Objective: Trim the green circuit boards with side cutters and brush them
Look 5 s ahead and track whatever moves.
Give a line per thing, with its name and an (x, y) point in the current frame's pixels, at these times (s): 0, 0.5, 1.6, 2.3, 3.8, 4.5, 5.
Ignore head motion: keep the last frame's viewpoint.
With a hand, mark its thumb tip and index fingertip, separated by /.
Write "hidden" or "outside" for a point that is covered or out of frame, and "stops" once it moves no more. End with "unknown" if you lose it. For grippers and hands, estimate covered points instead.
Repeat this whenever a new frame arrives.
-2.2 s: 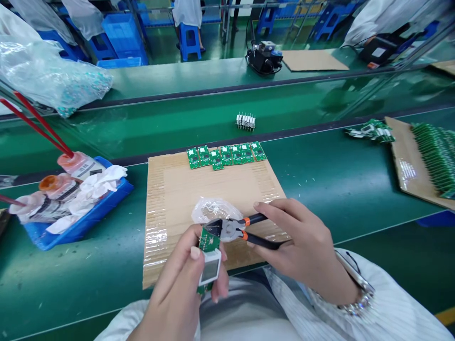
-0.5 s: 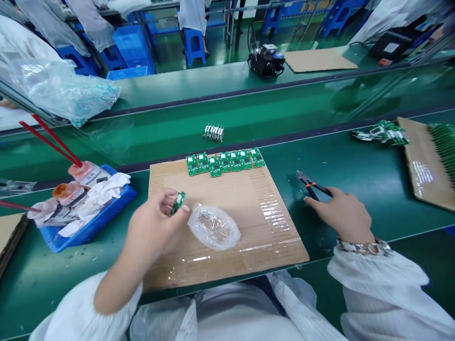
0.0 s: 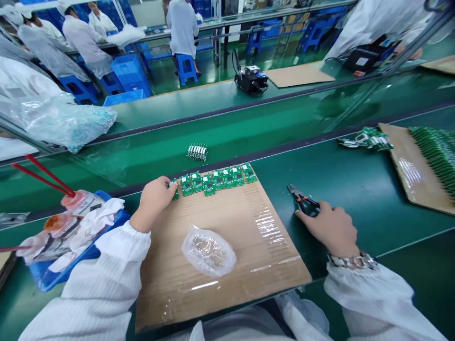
side cutters with black and orange handles: (300, 199) (301, 216) stops
stack of green circuit boards: (197, 152) (197, 152) (151, 158) hidden hidden hidden hidden
left hand: (177, 183)/(171, 184) (172, 196)/(175, 194) (147, 238)/(155, 230) (211, 276)/(193, 211) outside/(236, 264) (213, 208)/(240, 226) (251, 239)/(251, 188)
right hand: (299, 206)/(312, 204) (251, 168)/(250, 154) (162, 160)/(161, 155) (183, 288)/(184, 240) outside/(186, 301) (253, 232)/(239, 219) (249, 207)/(247, 208)

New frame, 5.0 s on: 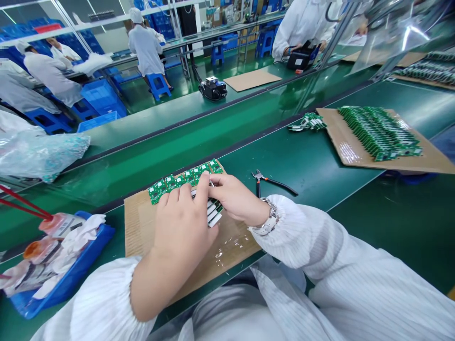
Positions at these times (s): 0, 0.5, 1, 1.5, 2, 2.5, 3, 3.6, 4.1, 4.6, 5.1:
side cutters with black and orange handles: (263, 181) (263, 181) (260, 184) (266, 182) (267, 232) (254, 247) (216, 267) (216, 260) (212, 251) (209, 283) (211, 271)
stack of green circuit boards: (211, 208) (206, 207) (173, 245) (164, 274) (153, 286) (167, 280) (167, 282) (171, 276) (172, 268) (166, 314) (173, 300)
left hand: (210, 217)/(203, 176) (206, 214)/(193, 178) (164, 250)/(186, 227) (145, 306)/(185, 245) (144, 318)/(195, 236) (159, 319)/(171, 241) (180, 296)/(157, 243) (184, 287)/(160, 240) (183, 279)/(178, 238) (179, 301)/(191, 289) (187, 291)/(186, 302)
right hand: (195, 189)/(199, 192) (194, 184)/(194, 192) (246, 186)/(258, 165) (261, 200)/(271, 183) (283, 274)/(251, 242) (241, 266)/(225, 228) (226, 259)/(200, 236) (222, 247)/(202, 235) (217, 248)/(203, 235) (223, 300)/(220, 291) (228, 294)/(223, 290)

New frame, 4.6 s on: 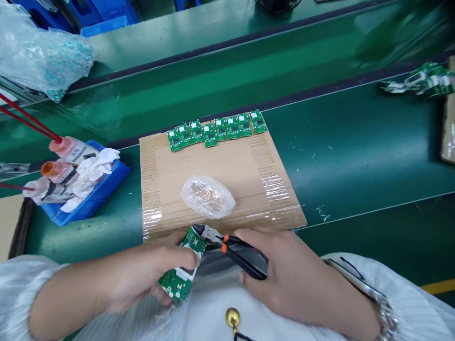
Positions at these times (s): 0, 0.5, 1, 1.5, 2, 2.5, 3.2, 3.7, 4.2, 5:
side cutters with black and orange handles: (225, 243) (233, 234) (248, 235) (252, 250) (247, 245) (240, 237) (238, 233) (245, 227) (251, 221) (246, 229)
stack of green circuit boards: (183, 265) (193, 256) (194, 258) (198, 261) (199, 255) (200, 253) (203, 247) (205, 261) (203, 262) (208, 260)
left hand: (200, 260)/(208, 246) (210, 253)/(205, 259) (202, 301)/(211, 220) (195, 315)/(205, 214) (204, 296)/(197, 208) (210, 283)/(194, 208) (214, 281)/(215, 211) (215, 275)/(232, 239) (210, 286)/(227, 235) (211, 303)/(212, 208)
right hand: (244, 268)/(241, 257) (254, 266)/(247, 259) (265, 250)/(251, 208) (279, 245)/(256, 218) (275, 235)/(253, 214) (271, 228)/(248, 213) (269, 230)/(248, 214) unknown

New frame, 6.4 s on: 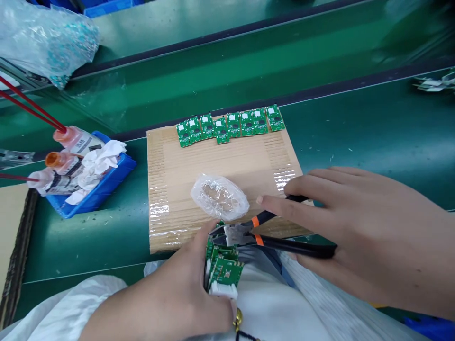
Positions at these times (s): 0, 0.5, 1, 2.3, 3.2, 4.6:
side cutters with black and orange handles: (257, 231) (255, 227) (254, 225) (257, 230) (285, 239) (264, 232)
stack of green circuit boards: (224, 264) (226, 262) (226, 256) hidden (220, 265) (217, 255)
left hand: (234, 307)/(233, 215) (235, 306)/(239, 214) (235, 284)/(238, 209) unknown
right hand: (289, 234)/(261, 205) (302, 214)/(261, 204) (303, 210)/(269, 205) (281, 236)/(263, 224) (313, 235)/(287, 206) (290, 231)/(274, 206)

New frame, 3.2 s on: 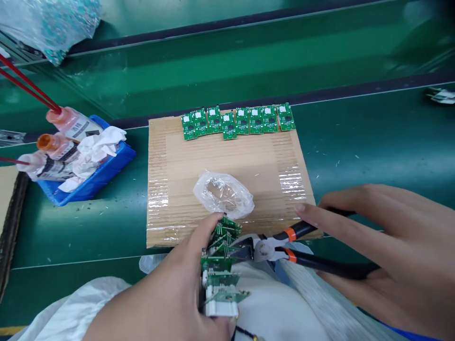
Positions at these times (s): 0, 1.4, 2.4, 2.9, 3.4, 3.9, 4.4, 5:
side cutters with black and orange handles: (291, 244) (270, 236) (270, 226) (272, 232) (265, 225) (258, 220) (253, 218) (251, 222)
stack of green circuit boards: (221, 266) (219, 257) (221, 247) (218, 255) (218, 251) (218, 246) (219, 239) (218, 245)
left hand: (226, 315)/(218, 210) (233, 296)/(212, 198) (234, 286)/(245, 215) (231, 293)/(225, 200) (240, 285)/(221, 195) (243, 271)/(219, 195) (241, 264)/(234, 199) (237, 273)/(237, 207)
right hand: (321, 243)/(297, 211) (297, 237)/(285, 210) (288, 240)/(274, 203) (298, 233)/(286, 207) (291, 227)/(280, 201) (285, 224)/(274, 201) (279, 229)/(269, 202) (277, 236)/(259, 207)

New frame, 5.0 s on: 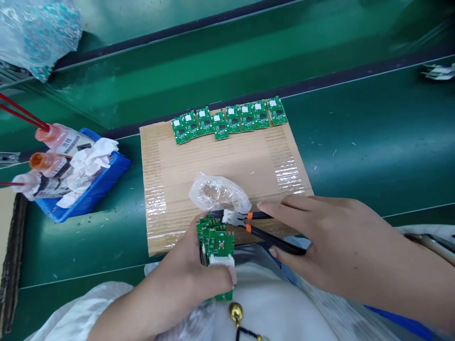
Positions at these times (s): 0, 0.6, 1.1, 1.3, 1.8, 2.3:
side cutters with black and orange handles: (250, 223) (271, 219) (276, 228) (278, 226) (266, 219) (257, 217)
stack of green circuit boards: (217, 251) (217, 265) (220, 273) (219, 273) hidden hidden
left hand: (236, 279)/(234, 208) (239, 303)/(220, 206) (224, 319)/(210, 211) (216, 316)/(204, 213) unknown
right hand: (276, 234)/(256, 206) (294, 222)/(284, 195) (299, 229)/(291, 202) (304, 224)/(289, 199) (289, 220)/(277, 195) (280, 217)/(271, 197)

